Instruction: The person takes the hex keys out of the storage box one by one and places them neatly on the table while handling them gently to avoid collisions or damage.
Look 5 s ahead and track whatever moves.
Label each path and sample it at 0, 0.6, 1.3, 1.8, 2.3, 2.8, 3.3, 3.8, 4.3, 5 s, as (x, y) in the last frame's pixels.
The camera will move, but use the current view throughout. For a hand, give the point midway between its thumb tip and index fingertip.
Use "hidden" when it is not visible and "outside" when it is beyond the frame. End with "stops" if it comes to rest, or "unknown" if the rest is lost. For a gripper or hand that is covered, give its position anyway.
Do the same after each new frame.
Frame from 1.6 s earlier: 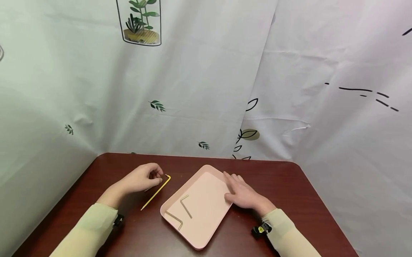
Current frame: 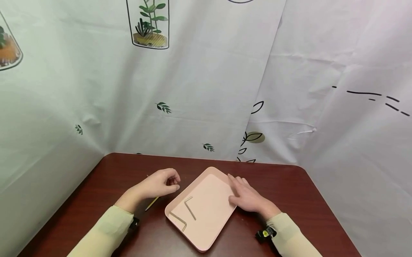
silver hex key: (189, 208) (189, 208) (189, 208) (189, 208) (189, 208) (189, 208) (196, 217) (197, 216) (200, 197) (199, 201)
left hand: (174, 187) (179, 192) (185, 199) (189, 204) (187, 207) (184, 209) (183, 210) (188, 213) (188, 211) (189, 206)

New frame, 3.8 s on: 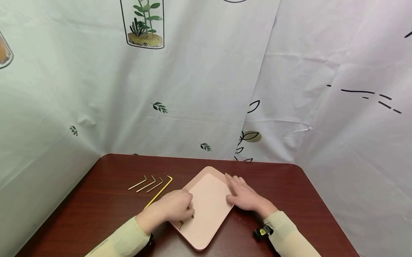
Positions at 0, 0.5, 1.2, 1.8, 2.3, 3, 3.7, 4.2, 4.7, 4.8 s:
silver hex key: (192, 216) (196, 197) (195, 201) (193, 204) (193, 203) (193, 197) (195, 193) (194, 192) stops
left hand: (185, 213) (185, 211) (186, 206) (184, 209) (184, 210) (185, 202) (187, 198) (187, 197) (185, 194) (184, 194)

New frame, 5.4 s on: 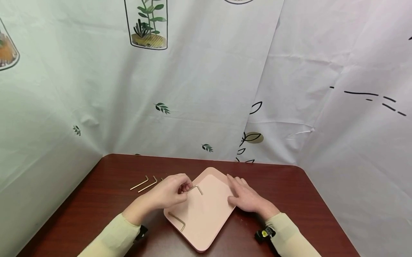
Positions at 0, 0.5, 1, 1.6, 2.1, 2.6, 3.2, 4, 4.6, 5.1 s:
silver hex key: (192, 188) (190, 187) (186, 186) (180, 186) (173, 185) (167, 185) (161, 181) (151, 179) (143, 178) (139, 179)
left hand: (183, 194) (180, 193) (176, 192) (169, 193) (164, 190) (159, 189) (151, 187) (140, 184) (134, 184) (129, 184)

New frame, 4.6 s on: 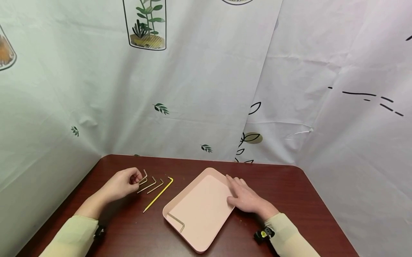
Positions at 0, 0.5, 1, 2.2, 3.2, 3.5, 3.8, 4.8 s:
silver hex key: (142, 179) (138, 179) (135, 179) stops
left hand: (133, 185) (128, 185) stops

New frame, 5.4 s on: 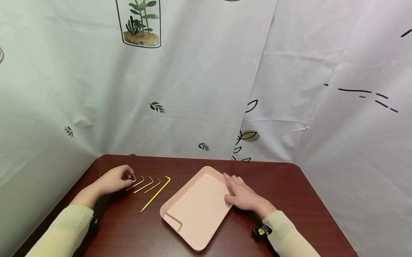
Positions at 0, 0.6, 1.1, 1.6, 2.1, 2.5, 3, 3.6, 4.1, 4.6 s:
left hand: (126, 181) (132, 182) (139, 181) (147, 183) (153, 187) (159, 191) (164, 196) (169, 202) (173, 210) (173, 215)

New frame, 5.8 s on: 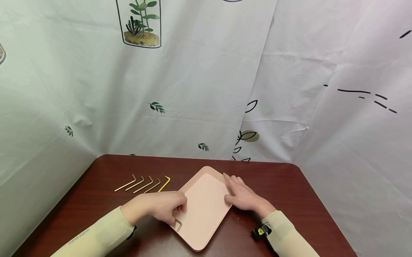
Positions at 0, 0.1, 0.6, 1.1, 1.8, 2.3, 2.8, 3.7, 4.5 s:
silver hex key: (178, 221) (178, 221) (179, 222) (179, 220) (182, 218) (181, 218) (182, 218) (185, 211) (186, 203)
left hand: (173, 220) (173, 221) (172, 221) (171, 221) (171, 219) (170, 219) (171, 219) (178, 214) (179, 207)

